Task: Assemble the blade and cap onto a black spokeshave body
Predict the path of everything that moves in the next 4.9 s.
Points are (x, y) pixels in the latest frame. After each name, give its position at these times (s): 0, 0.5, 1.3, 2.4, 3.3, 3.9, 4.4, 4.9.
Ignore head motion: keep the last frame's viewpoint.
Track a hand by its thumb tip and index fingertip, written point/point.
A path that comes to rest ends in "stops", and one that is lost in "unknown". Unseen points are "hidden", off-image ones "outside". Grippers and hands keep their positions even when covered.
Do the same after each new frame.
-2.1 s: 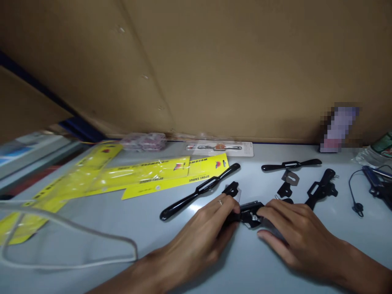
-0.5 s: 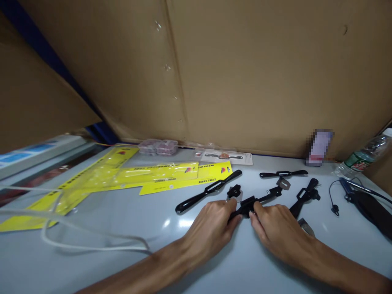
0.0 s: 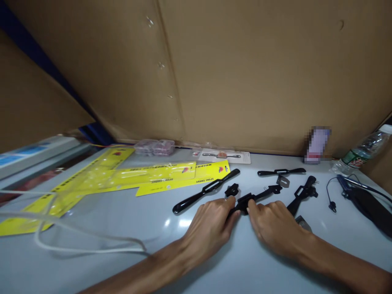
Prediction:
black spokeshave with blade and cap: (244, 203) (245, 203) (249, 210) (250, 213) (249, 214) (247, 216) (248, 215) (248, 218)
left hand: (235, 212)/(231, 220) (235, 212)/(230, 220) (239, 212)/(229, 226) (245, 220)/(244, 223) (243, 223)/(245, 225) (236, 217)/(241, 215) (238, 216)/(233, 223) (239, 217)/(233, 227)
right hand: (258, 214)/(253, 217) (253, 209)/(253, 216) (264, 219)/(261, 210) (258, 223)/(262, 222) (257, 223)/(259, 219) (254, 224)/(247, 217) (257, 228)/(252, 221) (255, 230)/(257, 231)

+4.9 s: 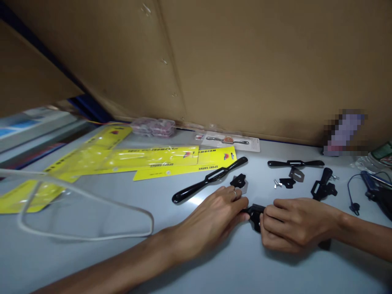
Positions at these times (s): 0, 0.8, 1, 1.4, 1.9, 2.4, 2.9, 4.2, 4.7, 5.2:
black spokeshave with blade and cap: (256, 214) (256, 209) (257, 208) (257, 210) (259, 207) (260, 206) (262, 205) (264, 212) (275, 215) (278, 220)
left hand: (245, 211)/(239, 221) (245, 211)/(241, 218) (246, 211)/(242, 219) (245, 212)/(242, 221) (246, 213)/(244, 220) (246, 213)/(245, 219) (247, 213)/(245, 218) (240, 223)/(246, 231) (244, 229)/(251, 248) (244, 231)/(264, 221)
right hand: (264, 230)/(265, 229) (270, 222)/(264, 228) (271, 222)/(264, 229) (272, 223)/(265, 223) (284, 216)/(269, 209) (277, 218)/(276, 222) (274, 214)/(277, 216) (261, 218)/(268, 239) (267, 220)/(267, 222) (268, 221)/(265, 222)

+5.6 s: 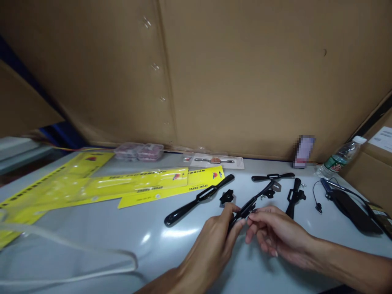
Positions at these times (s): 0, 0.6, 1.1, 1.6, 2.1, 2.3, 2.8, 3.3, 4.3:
black spokeshave with blade and cap: (246, 210) (245, 208) (243, 205) (240, 202) (241, 205) (241, 202) (244, 201) (246, 201) (250, 208)
left hand: (241, 219)/(241, 220) (242, 217)/(237, 223) (236, 215)/(237, 219) (236, 211)/(236, 218) (236, 212)/(237, 219) (236, 211)/(237, 218) (236, 215)/(240, 220) (237, 212)/(239, 221) (241, 218)/(244, 228)
right hand: (246, 212)/(247, 225) (247, 215)/(255, 225) (258, 214)/(254, 217) (254, 209)/(251, 213) (246, 211)/(248, 218) (242, 209)/(250, 218) (247, 203)/(248, 215) (254, 202)/(254, 228) (251, 211)/(255, 226)

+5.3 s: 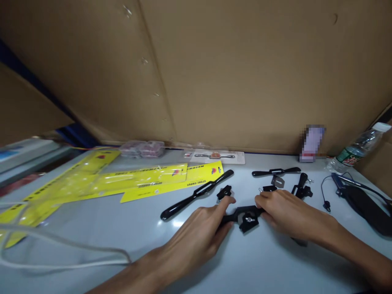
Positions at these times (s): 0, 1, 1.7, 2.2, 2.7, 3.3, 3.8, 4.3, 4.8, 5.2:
left hand: (227, 220)/(235, 207) (221, 223)/(247, 219) (228, 219)/(247, 222) (229, 219)/(245, 222) (230, 218)/(246, 222) (227, 218)/(240, 227) (226, 218)/(240, 227) (226, 217)/(243, 224) (226, 217)/(240, 224) (225, 217)/(238, 225)
right hand: (270, 210)/(263, 214) (253, 217)/(244, 224) (254, 214)/(247, 217) (253, 216)/(238, 219) (246, 214)/(243, 222) (256, 226)/(244, 229) (253, 227)/(263, 230) (255, 226)/(261, 230) (260, 209)/(252, 213) (261, 218)/(259, 227)

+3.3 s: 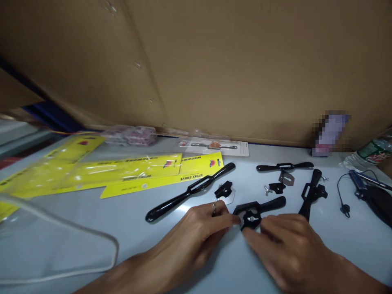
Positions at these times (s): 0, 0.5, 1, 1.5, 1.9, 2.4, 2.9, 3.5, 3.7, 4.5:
left hand: (226, 222)/(241, 233) (225, 222)/(241, 233) (225, 221)/(245, 230) (225, 220)/(242, 229) (223, 220)/(240, 230) (225, 220)/(231, 222) (226, 219)/(243, 224) (226, 219)/(231, 215) (226, 220)/(232, 218) (226, 221)/(231, 219)
right hand: (262, 236)/(247, 238) (257, 233)/(269, 237) (260, 231)/(267, 237) (266, 212)/(256, 215) (267, 222)/(264, 233) (270, 226)/(261, 233) (266, 235)/(267, 251) (257, 232)/(259, 234) (259, 229)/(262, 232) (253, 230)/(257, 236)

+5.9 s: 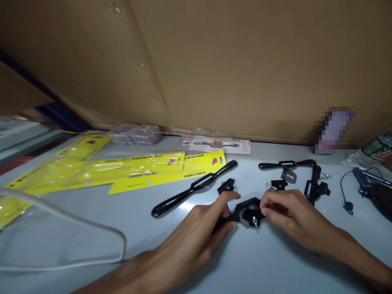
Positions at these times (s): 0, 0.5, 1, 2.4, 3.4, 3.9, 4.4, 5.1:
black spokeshave with blade and cap: (248, 211) (249, 210) (248, 211) (245, 209) (249, 206) (244, 205) (244, 203) (247, 208)
left hand: (230, 220)/(241, 202) (232, 222)/(249, 215) (233, 220)/(248, 223) (230, 219)/(249, 226) (230, 221)/(240, 217) (230, 217)/(240, 210) (229, 214)/(239, 200) (227, 220)/(246, 222)
right hand: (264, 209)/(264, 220) (260, 203)/(261, 213) (253, 215)/(244, 212) (265, 216)/(250, 219) (264, 221)/(248, 223) (256, 221)/(245, 212) (257, 218)/(246, 217) (257, 214)/(248, 223)

